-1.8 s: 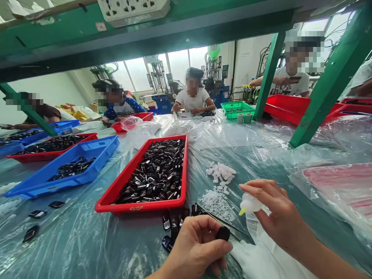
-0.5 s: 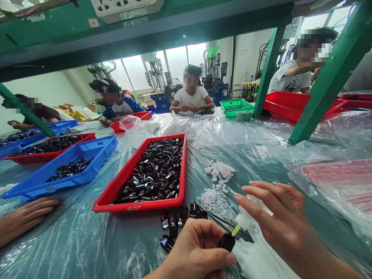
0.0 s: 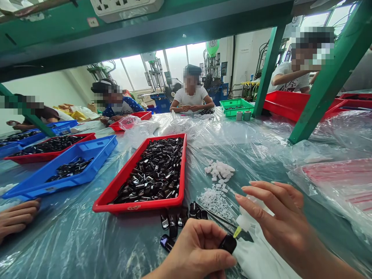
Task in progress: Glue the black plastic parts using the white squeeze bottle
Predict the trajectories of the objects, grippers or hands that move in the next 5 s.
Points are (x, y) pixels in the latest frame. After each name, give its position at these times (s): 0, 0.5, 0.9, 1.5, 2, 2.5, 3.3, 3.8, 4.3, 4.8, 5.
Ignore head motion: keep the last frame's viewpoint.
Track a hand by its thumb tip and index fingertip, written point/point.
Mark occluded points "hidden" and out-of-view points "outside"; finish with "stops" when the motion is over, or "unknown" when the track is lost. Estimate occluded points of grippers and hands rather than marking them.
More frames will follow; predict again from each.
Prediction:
white squeeze bottle with yellow nozzle: (246, 219) (247, 221) (247, 222) (247, 220) (247, 213) (248, 215) (248, 219) (248, 220) (249, 204) (247, 191) (247, 194)
glossy black plastic part: (228, 245) (229, 247) (229, 248) (228, 244) (228, 236) (227, 239) (228, 241) (228, 242) (221, 230) (217, 226) (215, 224)
left hand: (242, 263)/(229, 249) (243, 262)/(230, 249) (243, 265)/(230, 251) (244, 258)/(232, 246) (233, 247)/(227, 221) (236, 253)/(229, 236) (240, 257)/(233, 243) (241, 257)/(233, 244) (232, 240)/(222, 231) (231, 234)/(218, 229) (229, 230)/(216, 226)
right hand: (260, 204)/(238, 201) (264, 206)/(238, 203) (263, 208)/(239, 206) (262, 208)/(239, 204) (262, 199)/(242, 195) (263, 200)/(242, 197) (263, 205)/(242, 200) (266, 204)/(241, 201) (262, 195)/(240, 188) (245, 197)/(242, 182) (258, 204)/(263, 207)

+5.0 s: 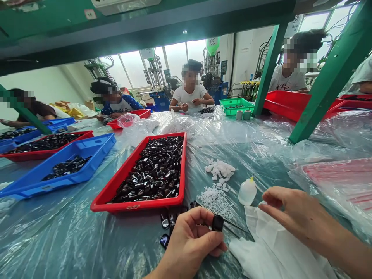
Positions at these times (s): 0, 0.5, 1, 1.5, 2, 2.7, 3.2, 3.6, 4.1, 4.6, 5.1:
glossy black plastic part: (217, 224) (216, 221) (222, 229) (229, 245) (227, 239) (221, 229) (123, 247) (63, 223) stops
glossy black plastic part: hidden hidden hidden hidden hidden hidden (212, 249) (212, 249) (215, 241) (219, 232) (226, 246)
left hand: (231, 230)/(218, 226) (227, 227)/(217, 223) (235, 241)/(222, 233) (239, 259)/(227, 244) (241, 249)/(226, 240) (230, 245)/(221, 234) (121, 256)/(119, 255) (105, 242)/(102, 242) (215, 245)/(222, 240) (220, 225)/(218, 214) (234, 263)/(232, 253)
right hand: (260, 203)/(265, 206) (231, 238)/(233, 254) (231, 229)/(235, 238) (233, 242)/(240, 239) (235, 242)/(229, 234) unknown

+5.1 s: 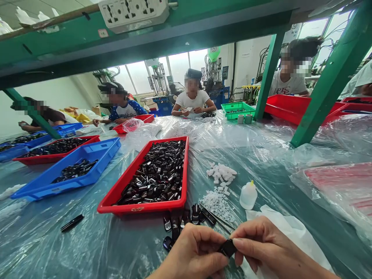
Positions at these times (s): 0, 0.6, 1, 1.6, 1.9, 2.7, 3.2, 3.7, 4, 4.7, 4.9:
white squeeze bottle with yellow nozzle: (248, 195) (248, 195) (248, 200) (248, 210) (247, 212) (247, 222) (248, 227) (249, 229) stops
glossy black plastic part: (227, 248) (213, 226) (214, 227) (224, 244) (225, 245) (228, 250) (230, 254) (231, 256) (232, 257) stops
left hand: (234, 265)/(233, 256) (226, 236)/(217, 233) (226, 237)/(218, 233) (234, 259)/(227, 250) (234, 260)/(227, 251) (235, 264)/(228, 254) (238, 268)/(232, 258) (236, 270)/(233, 260) (237, 273)/(233, 260) (237, 273)/(236, 264) (237, 275)/(237, 264)
right hand: (231, 243)/(232, 261) (243, 224)/(239, 229) unknown

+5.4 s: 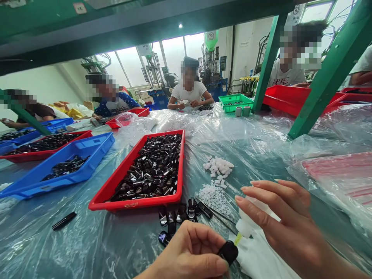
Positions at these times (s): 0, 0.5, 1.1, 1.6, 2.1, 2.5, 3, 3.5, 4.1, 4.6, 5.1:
white squeeze bottle with yellow nozzle: (246, 224) (247, 224) (247, 218) (245, 221) (246, 224) (246, 225) (246, 225) (243, 211) (244, 185) stops
glossy black plastic part: (228, 253) (229, 253) (224, 247) (220, 247) (222, 250) (223, 251) (223, 251) (217, 239) (208, 226) (206, 222) (216, 240)
left hand: (231, 266)/(230, 256) (231, 265)/(230, 256) (229, 269)/(229, 235) (234, 278)/(227, 238) (232, 278)/(229, 240) outside/(231, 245) outside/(230, 243) (228, 259)/(223, 234) (221, 235)/(209, 223) (221, 229)/(206, 222) (233, 248)/(217, 238)
right hand: (261, 207)/(238, 205) (258, 205)/(238, 204) (261, 201)/(240, 198) (260, 210)/(239, 201) (262, 210)/(239, 202) (263, 212)/(239, 204) (265, 215)/(238, 203) (257, 197)/(235, 193) (239, 188)/(237, 176) (229, 233)/(228, 242) (232, 223)/(230, 230)

